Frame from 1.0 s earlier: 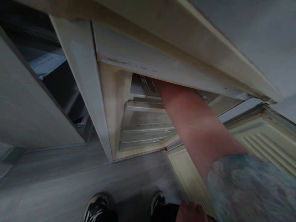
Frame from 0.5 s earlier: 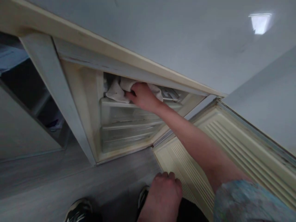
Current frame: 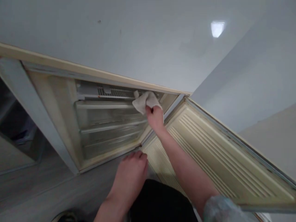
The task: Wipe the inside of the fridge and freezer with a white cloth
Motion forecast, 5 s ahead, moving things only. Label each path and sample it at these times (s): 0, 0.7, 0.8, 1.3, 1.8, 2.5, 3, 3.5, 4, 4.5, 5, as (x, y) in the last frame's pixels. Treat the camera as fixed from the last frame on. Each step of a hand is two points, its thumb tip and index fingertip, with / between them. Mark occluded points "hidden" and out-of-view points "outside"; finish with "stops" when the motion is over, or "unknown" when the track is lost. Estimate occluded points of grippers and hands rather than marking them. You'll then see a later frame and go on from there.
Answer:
white cloth: hidden (141, 137) (149, 130) (161, 128) (188, 125) (112, 121) (125, 119) (136, 117) (144, 116) (134, 131) (92, 116)
translucent plastic freezer drawer: (111, 115) (111, 115) (111, 115) (111, 115) (112, 138) (122, 141) (124, 145) (118, 138) (122, 139) (123, 139) (124, 140)
left hand: (144, 159)/(146, 163) (120, 142)/(115, 138) (114, 138)/(112, 134) (126, 108)/(129, 108) (145, 149)/(141, 150) (155, 153)/(152, 155) (153, 156)/(155, 160) (144, 156)/(143, 156) (147, 154)/(146, 155) (148, 155)/(148, 155) (149, 153)/(151, 155)

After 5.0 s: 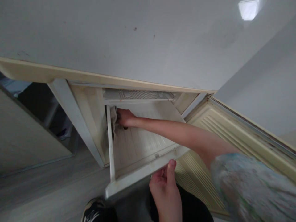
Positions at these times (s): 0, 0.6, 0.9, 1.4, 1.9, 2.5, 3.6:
white cloth: (114, 118) (116, 111) (116, 114) (126, 124) (137, 139) (137, 111) (159, 152)
right hand: (115, 123)/(113, 118) (117, 120)/(117, 111) (116, 118)/(113, 112) (133, 130)/(129, 130) (140, 143)/(135, 139) (141, 114)/(138, 110) (168, 146)/(165, 144)

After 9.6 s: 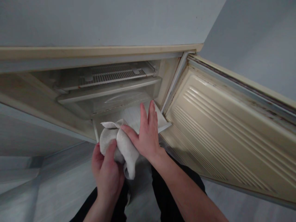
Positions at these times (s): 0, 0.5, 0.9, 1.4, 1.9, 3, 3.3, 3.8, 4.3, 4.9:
white cloth: (119, 144) (120, 145) (124, 147) (117, 142) (120, 157) (125, 135) (127, 136) (124, 137) (126, 137) (145, 120)
translucent plastic freezer drawer: (130, 123) (130, 123) (130, 123) (130, 123) (130, 123) (130, 123) (130, 123) (130, 123) (130, 123) (128, 131)
left hand: (117, 139)/(112, 138) (131, 141)/(117, 135) (131, 139)/(121, 132) (111, 137)/(112, 137) (104, 142)/(105, 141) (121, 136)/(113, 130) (102, 140)/(98, 133) (104, 139)/(95, 134) (145, 155)/(146, 153) (133, 143)/(136, 143)
right hand: (121, 127)/(141, 102) (124, 126)/(132, 105) (127, 128)/(119, 111) (124, 130)/(121, 125) (117, 138)/(119, 139) (119, 138)/(123, 122) (144, 118)/(149, 111) (142, 135)/(147, 135) (127, 133)/(131, 135) (154, 113)/(153, 112)

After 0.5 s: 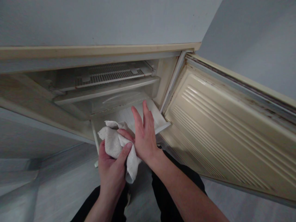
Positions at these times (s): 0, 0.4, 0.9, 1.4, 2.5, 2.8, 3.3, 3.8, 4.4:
white cloth: (119, 146) (122, 148) (116, 143) (119, 158) (124, 136) (126, 136) (122, 138) (125, 138) (144, 120)
translucent plastic freezer drawer: (129, 124) (129, 124) (129, 124) (129, 124) (129, 124) (129, 124) (129, 124) (129, 124) (127, 131)
left hand: (130, 141)/(115, 136) (129, 140)/(120, 133) (109, 138)/(110, 138) (102, 143)/(104, 141) (120, 137)/(111, 131) (101, 141)/(97, 134) (102, 140)/(94, 135) (144, 156)/(145, 153) (132, 143)/(135, 143)
right hand: (122, 126)/(130, 106) (126, 128)/(117, 112) (122, 131)/(119, 126) (116, 139)/(118, 140) (117, 138)/(121, 123) (142, 118)/(148, 111) (141, 135)/(146, 135) (125, 133)/(130, 136) (153, 113)/(151, 112)

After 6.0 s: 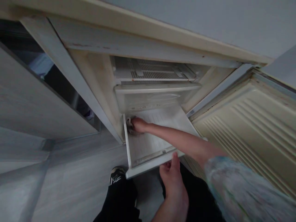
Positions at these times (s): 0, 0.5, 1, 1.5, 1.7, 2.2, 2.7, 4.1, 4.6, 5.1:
white cloth: hidden (137, 119) (146, 156) (148, 119) (154, 135) (154, 114) (165, 131) hidden (139, 162) hidden

